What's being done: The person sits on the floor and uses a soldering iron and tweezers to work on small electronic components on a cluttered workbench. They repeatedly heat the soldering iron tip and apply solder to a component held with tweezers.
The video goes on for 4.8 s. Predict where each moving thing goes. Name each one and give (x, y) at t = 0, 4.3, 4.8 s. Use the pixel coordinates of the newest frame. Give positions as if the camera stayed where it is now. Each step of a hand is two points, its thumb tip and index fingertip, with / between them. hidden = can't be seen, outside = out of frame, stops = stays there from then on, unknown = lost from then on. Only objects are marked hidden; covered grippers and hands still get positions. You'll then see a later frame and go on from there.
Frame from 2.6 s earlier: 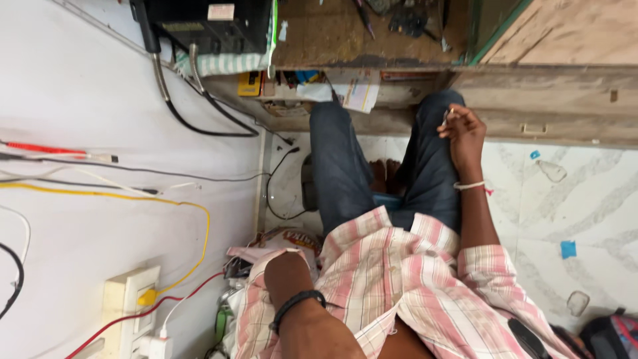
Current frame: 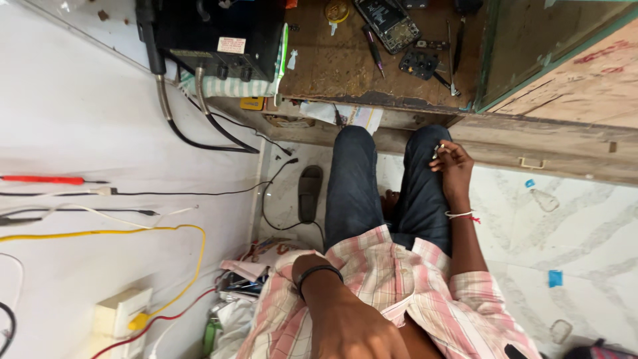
right hand: (439, 144)/(438, 136) (446, 159)/(444, 150) (445, 156)/(444, 148)

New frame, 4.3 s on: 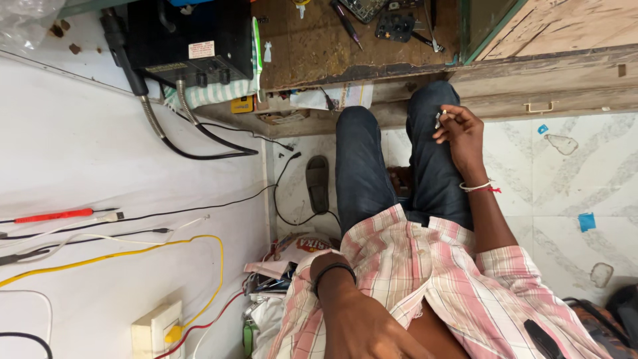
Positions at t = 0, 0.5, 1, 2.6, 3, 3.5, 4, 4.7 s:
yellow soldering iron: hidden hidden hidden hidden (350, 343) (337, 237) (329, 180) (366, 151)
right hand: (443, 116)/(440, 108) (442, 113)/(439, 106) (442, 111)/(439, 104) (447, 106)/(443, 98) (446, 109)/(443, 100) (447, 113)/(445, 103) (458, 114)/(444, 108) (366, 155)/(362, 136)

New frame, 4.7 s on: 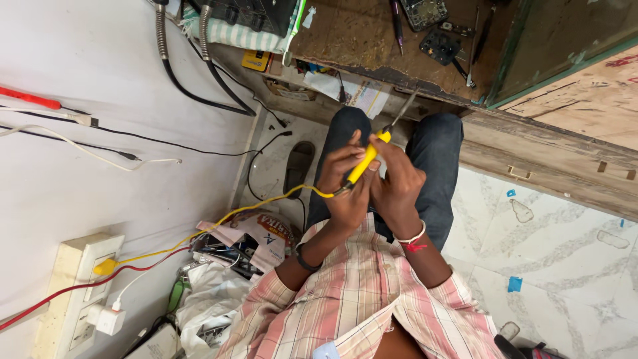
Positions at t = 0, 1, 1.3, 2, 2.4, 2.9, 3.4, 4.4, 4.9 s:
yellow soldering iron: (373, 152) (400, 118) (379, 116) (357, 140) (346, 145) (354, 133) (371, 134) (364, 136) (362, 134)
small electronic component: hidden hidden hidden (421, 145) (406, 100) (383, 35) stops
thin metal blade tool: (473, 45) (473, 45) (473, 45) (473, 45) (473, 45) (473, 45) (473, 45) (496, 32) (445, 115)
left hand: (375, 165)/(365, 155) (383, 143)/(394, 134) (384, 144)/(375, 135) (355, 153)/(355, 130) (346, 153)/(348, 134) (356, 142)/(356, 131) (374, 139)/(375, 134) (369, 139)/(367, 137) (365, 138)/(363, 134)
right hand: (370, 155)/(376, 136) (383, 136)/(384, 130) (410, 145)/(410, 140) (423, 150)/(423, 136) (401, 60)/(392, 47) (481, 66)/(487, 48) (486, 69)/(492, 64) (501, 46)/(502, 43) (459, 137)/(451, 128)

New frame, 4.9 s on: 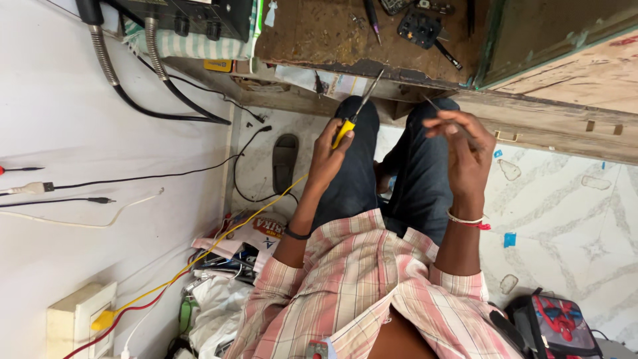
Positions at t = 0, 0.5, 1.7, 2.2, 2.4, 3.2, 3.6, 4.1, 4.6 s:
thin metal blade tool: (435, 106) (400, 85) (399, 74) (396, 74) (395, 73) (387, 79) (395, 74) (386, 76) (380, 75)
left hand: (351, 132)/(347, 126) (351, 132)/(350, 130) (348, 130)/(343, 122) (349, 127)/(340, 119) (347, 129)/(341, 121) (349, 124)/(339, 126) (348, 125)/(338, 125) stops
right hand: (451, 124)/(441, 116) (414, 109)/(401, 84) (406, 96)/(401, 76) (405, 99)/(400, 78) (407, 98)/(400, 74) (399, 97)/(395, 91) (407, 95)/(398, 76) (399, 96)/(392, 79) (392, 99)/(384, 78)

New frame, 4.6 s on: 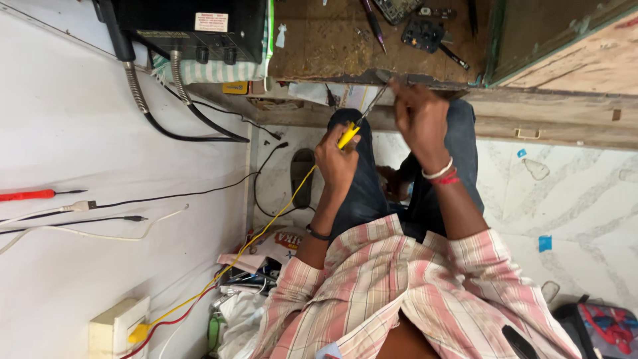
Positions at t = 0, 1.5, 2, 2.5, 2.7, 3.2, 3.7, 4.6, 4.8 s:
thin metal blade tool: (388, 81) (394, 101) (404, 94) (406, 82) (401, 89) (401, 84) (406, 83) (394, 86) (387, 96)
left hand: (361, 132)/(347, 132) (349, 142)/(350, 125) (352, 139)/(350, 123) stops
right hand: (402, 103)/(392, 83) (407, 114)/(398, 98) (417, 108)/(410, 93) (418, 102)/(411, 84) (412, 108)/(409, 97) (416, 102)/(408, 85) (414, 100)/(408, 86) (406, 102)/(399, 86) (402, 112)/(394, 98)

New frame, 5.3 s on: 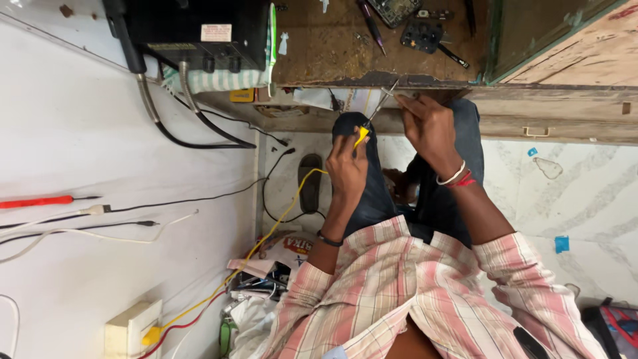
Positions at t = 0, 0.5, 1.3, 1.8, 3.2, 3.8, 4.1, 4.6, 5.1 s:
thin metal blade tool: (391, 94) (394, 89) (413, 73) (408, 79) (400, 82) stops
right hand: (409, 108)/(401, 92) (414, 105)/(404, 88) (425, 93)/(416, 75) (419, 97)/(412, 80) (418, 101)/(409, 81) (416, 101)/(408, 82) (415, 102)/(405, 80) stops

